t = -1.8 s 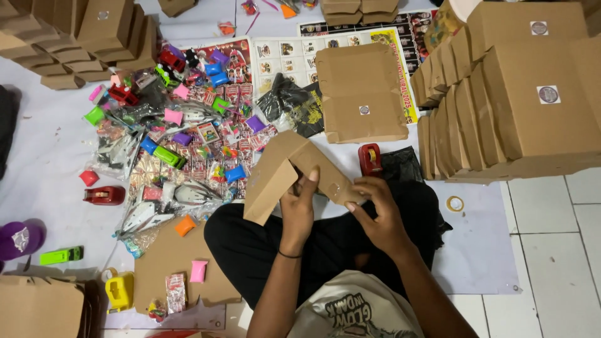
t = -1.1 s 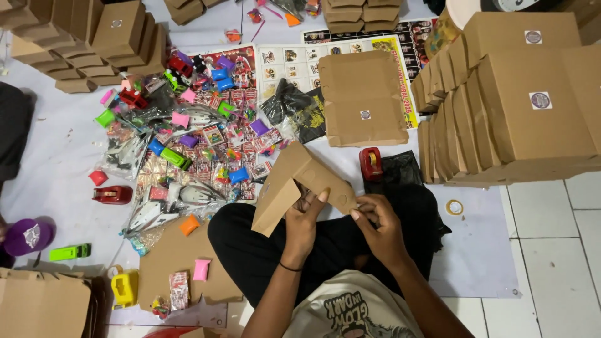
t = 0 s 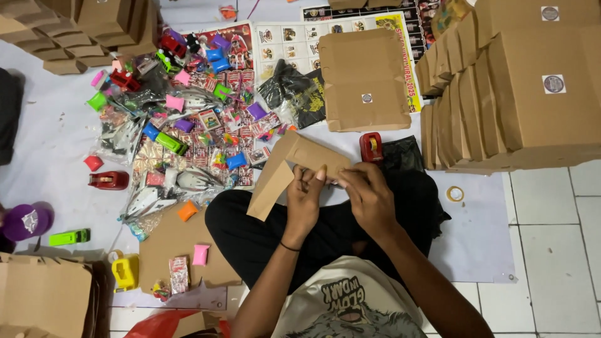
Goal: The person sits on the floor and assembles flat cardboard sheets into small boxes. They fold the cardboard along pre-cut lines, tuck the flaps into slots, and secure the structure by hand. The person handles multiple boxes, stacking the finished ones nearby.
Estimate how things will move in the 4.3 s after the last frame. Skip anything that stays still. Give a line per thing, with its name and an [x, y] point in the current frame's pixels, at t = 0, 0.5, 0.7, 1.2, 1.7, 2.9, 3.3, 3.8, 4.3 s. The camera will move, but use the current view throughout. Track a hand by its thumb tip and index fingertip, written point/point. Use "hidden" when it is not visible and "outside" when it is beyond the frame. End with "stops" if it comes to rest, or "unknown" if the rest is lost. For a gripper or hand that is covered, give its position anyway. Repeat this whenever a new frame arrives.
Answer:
brown cardboard folding box: [296, 164] [297, 160] [299, 157] [301, 157] [295, 143] [285, 157] [285, 155] [286, 160] [288, 160]
left hand: [322, 173]/[319, 163] [324, 175]/[320, 162] [325, 175]/[322, 163] [323, 175]/[321, 163] [317, 163]/[314, 152] [316, 169]/[308, 158] stops
right hand: [341, 180]/[338, 172] [341, 168]/[335, 169] [340, 167]/[335, 170] [337, 166]/[335, 170] [333, 154]/[330, 156] [325, 158]/[322, 162] [325, 162]/[320, 164] [323, 168]/[327, 155] [324, 169]/[324, 155]

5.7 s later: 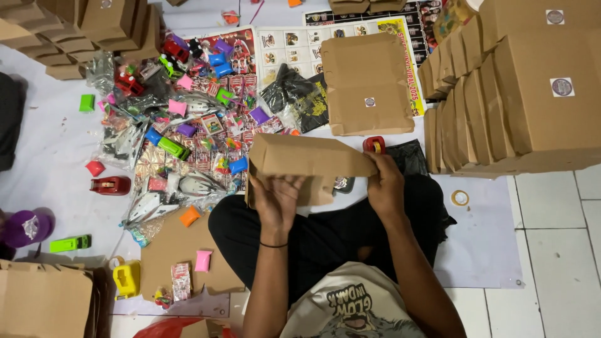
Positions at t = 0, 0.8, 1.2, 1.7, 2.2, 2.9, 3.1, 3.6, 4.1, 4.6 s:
brown cardboard folding box: [305, 167] [293, 175] [296, 184] [296, 182] [295, 181] [301, 181] [310, 174] [297, 175] [300, 174] [303, 173]
left hand: [252, 179]/[271, 156] [331, 184]/[317, 159] [328, 183]/[325, 175] [322, 179]/[323, 179] [323, 177]/[325, 176] [320, 177]/[321, 172] [322, 179]/[325, 171] [312, 192]/[321, 176] [315, 190]/[310, 163] [322, 189]/[317, 168]
right hand: [373, 170]/[363, 151] [344, 175]/[337, 161] [345, 171]/[337, 169] [337, 173]/[335, 175] [339, 172]/[335, 171] [337, 172]/[330, 173] [334, 174]/[329, 174] [323, 187]/[327, 165] [322, 188]/[326, 166] [322, 188]/[320, 167]

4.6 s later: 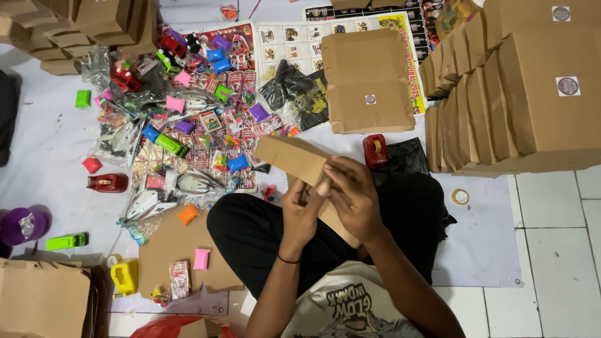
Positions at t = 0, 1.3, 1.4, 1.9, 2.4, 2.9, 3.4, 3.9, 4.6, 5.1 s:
brown cardboard folding box: [304, 173] [288, 177] [290, 177] [291, 181] [298, 185] [293, 177] [289, 182] [296, 176] [309, 188] [307, 187]
left hand: [323, 189]/[318, 168] [332, 189]/[323, 170] [327, 187]/[316, 170] [312, 178]/[305, 171] [320, 183]/[313, 172] [285, 185]/[302, 165] [303, 174]/[300, 170] [317, 180]/[311, 165] [321, 199]/[327, 182] [321, 194]/[327, 191]
right hand: [323, 188]/[322, 167] [331, 191]/[326, 173] [333, 194]/[329, 170] [348, 191]/[340, 175] [356, 182]/[345, 170] [360, 182]/[349, 169] [339, 197]/[340, 173] [322, 192]/[321, 165] [338, 188]/[330, 176] [338, 189]/[332, 182]

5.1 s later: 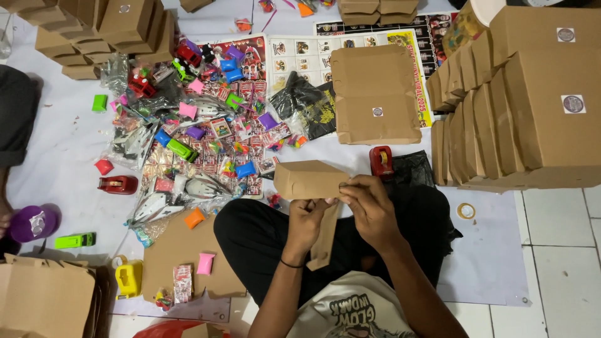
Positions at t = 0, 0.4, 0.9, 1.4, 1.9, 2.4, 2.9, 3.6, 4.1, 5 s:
brown cardboard folding box: [315, 191] [319, 192] [325, 196] [327, 195] [327, 195] [327, 197] [330, 196] [331, 193] stops

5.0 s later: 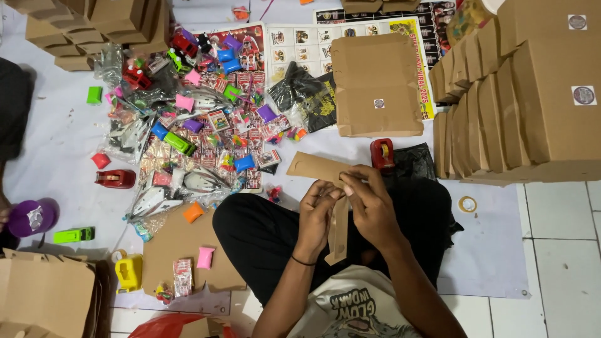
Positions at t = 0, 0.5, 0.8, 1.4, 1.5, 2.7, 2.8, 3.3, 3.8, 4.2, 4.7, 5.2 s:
brown cardboard folding box: [329, 186] [330, 184] [321, 182] [316, 181] [318, 179] [300, 184] [299, 183] [312, 160] [313, 169] [313, 157] [307, 168] [303, 164]
left hand: [335, 193]/[335, 186] [341, 194]/[338, 180] [335, 202]/[332, 184] [339, 208]/[331, 182] [337, 206]/[329, 179] [318, 191]/[304, 177] [320, 187]/[301, 174] [336, 191]/[330, 180] [337, 202]/[339, 198] [334, 195]/[339, 198] [332, 192]/[339, 194] [326, 188]/[331, 197]
right hand: [347, 186]/[339, 175] [353, 182]/[343, 182] [349, 193]/[345, 190] [350, 197]/[349, 181] [350, 196]/[349, 179] [339, 210]/[334, 194] [338, 210]/[333, 195] [347, 199]/[343, 192] [357, 190]/[352, 188] [350, 193]/[348, 187] [344, 194]/[342, 189] [338, 195]/[336, 191]

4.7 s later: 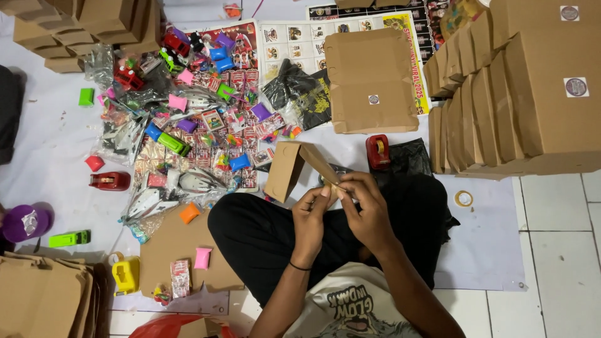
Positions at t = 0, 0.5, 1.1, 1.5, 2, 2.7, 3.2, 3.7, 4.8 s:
brown cardboard folding box: [301, 166] [297, 162] [296, 163] [297, 166] [297, 167] [295, 172] [294, 169] [293, 169] [291, 186]
left hand: [327, 189]/[334, 191] [321, 186]/[326, 195] [319, 186]/[325, 192] [327, 188]/[331, 183] [326, 188]/[328, 180] [332, 192]/[332, 176] [331, 190]/[329, 174] [333, 191]/[331, 174] [331, 202]/[332, 181]

